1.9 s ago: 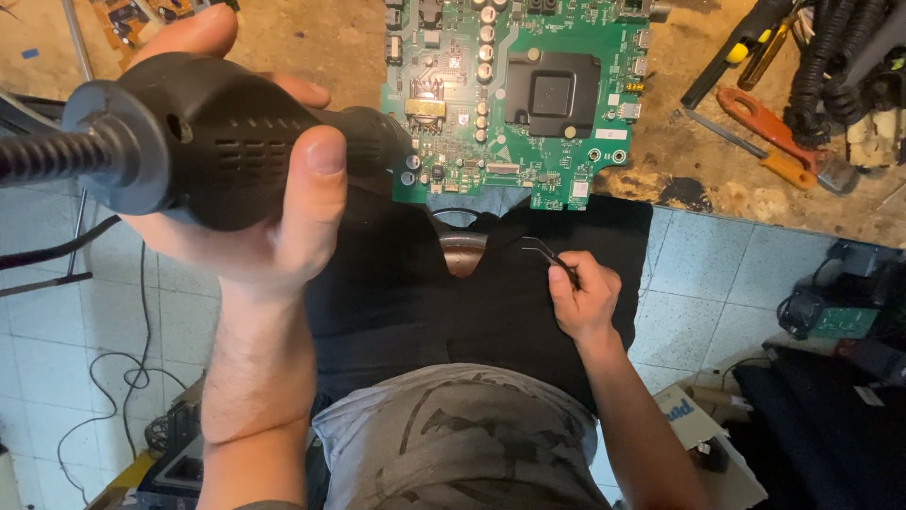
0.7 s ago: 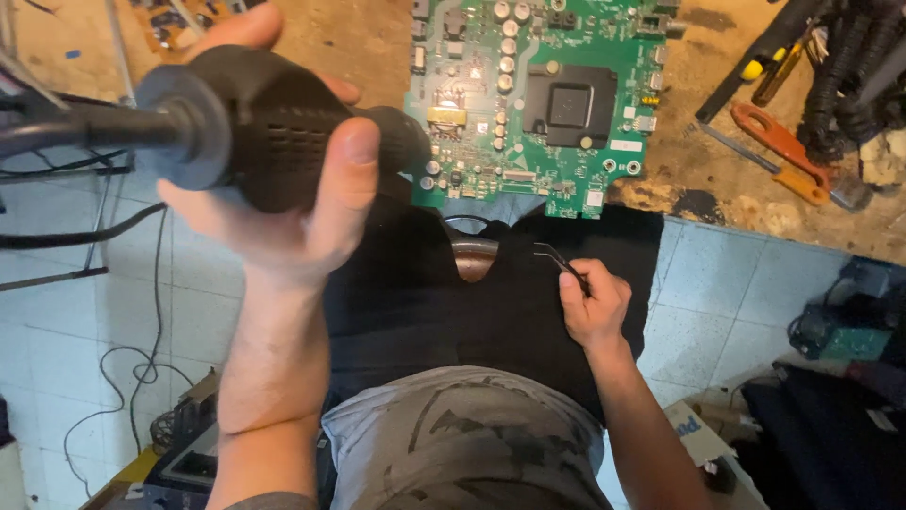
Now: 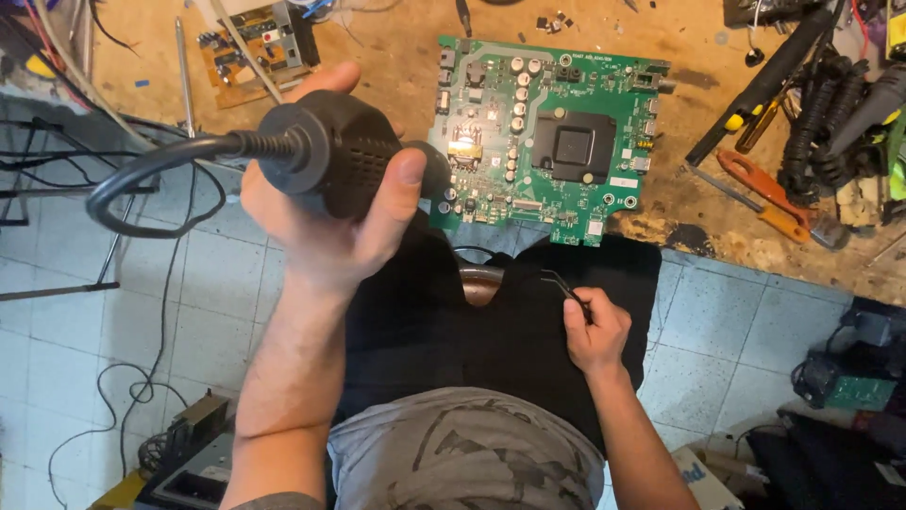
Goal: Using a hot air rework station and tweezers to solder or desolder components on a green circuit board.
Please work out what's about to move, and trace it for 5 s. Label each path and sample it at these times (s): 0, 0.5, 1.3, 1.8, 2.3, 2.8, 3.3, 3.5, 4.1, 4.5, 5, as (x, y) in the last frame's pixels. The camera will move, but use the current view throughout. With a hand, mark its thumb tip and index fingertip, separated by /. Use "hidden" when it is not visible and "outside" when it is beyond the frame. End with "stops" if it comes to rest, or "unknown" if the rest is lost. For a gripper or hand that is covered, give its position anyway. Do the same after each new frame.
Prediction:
black hot air gun: (354, 156) (352, 154) (354, 156) (349, 153) (352, 151) (348, 148) (347, 156) (348, 158) (340, 157) (331, 161) (333, 154)
curved black tweezers: (569, 290) (572, 293) (571, 285) (573, 287) (573, 288) (574, 288) (575, 288) (574, 288) (562, 254) (505, 188) (494, 184)
left hand: (417, 157)/(342, 90) (414, 157)/(348, 84) (414, 159)/(340, 93) (414, 156)/(341, 90) (416, 153)/(342, 87) (420, 147)/(345, 75) (416, 153)/(345, 92) (416, 156)/(348, 92) (411, 153)/(341, 87) (405, 156)/(320, 92) (408, 147)/(322, 81)
right hand: (571, 301)/(571, 301) (574, 304)/(572, 305) (574, 301)/(574, 295) (575, 301)/(575, 296) (575, 301)/(575, 296) (575, 301)/(575, 296) (574, 302)/(575, 296) (575, 301)/(576, 297) (572, 263)/(580, 246) (523, 197)/(529, 192) (507, 191)/(514, 185)

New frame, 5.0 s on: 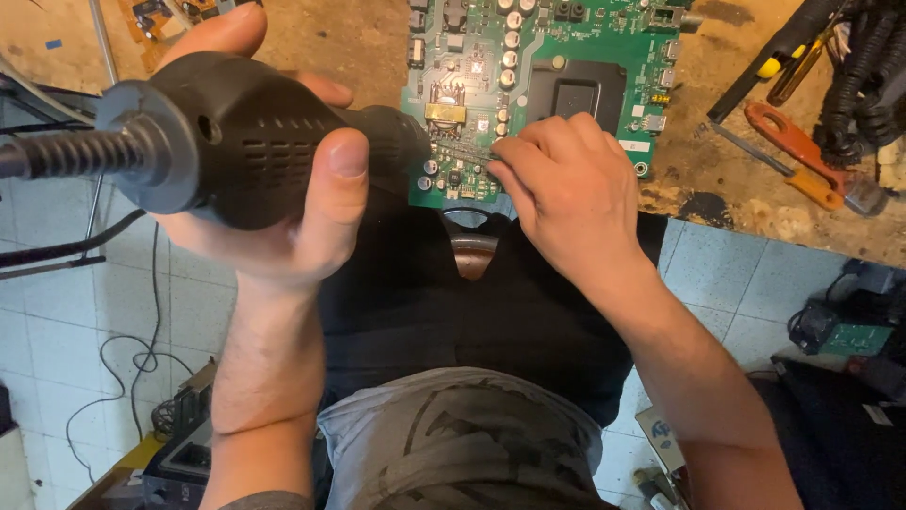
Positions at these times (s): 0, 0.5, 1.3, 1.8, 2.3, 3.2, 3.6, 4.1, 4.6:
black hot air gun: (252, 143) (248, 143) (241, 151) (239, 152) (237, 152) (230, 149) stops
left hand: (354, 127)/(221, 40) (347, 135)/(228, 41) (341, 139)/(211, 50) (339, 143)/(219, 50) (335, 141)/(216, 48) (324, 140)/(206, 49) (319, 136)/(199, 47) stops
right hand: (493, 161)/(502, 153) (494, 156)/(501, 149) (491, 155)/(500, 148) (495, 154)/(501, 146) (492, 148)/(499, 145) (490, 139)/(499, 141) stops

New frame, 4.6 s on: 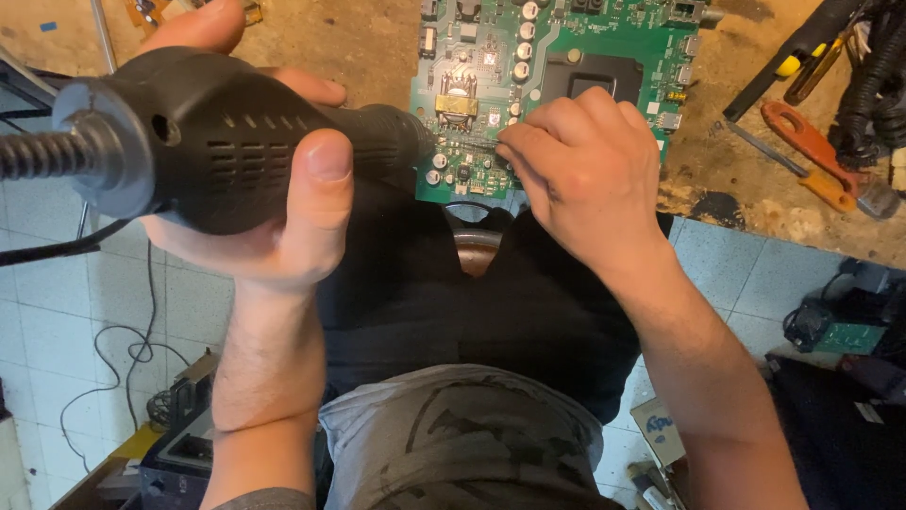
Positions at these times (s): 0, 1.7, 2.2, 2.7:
black hot air gun: (238, 143) (210, 164) (206, 178) (152, 179)
curved black tweezers: (486, 144) hidden hidden (844, 42)
left hand: (333, 135)/(208, 38) (284, 152)/(157, 63) (275, 162)/(153, 77) outside/(45, 229)

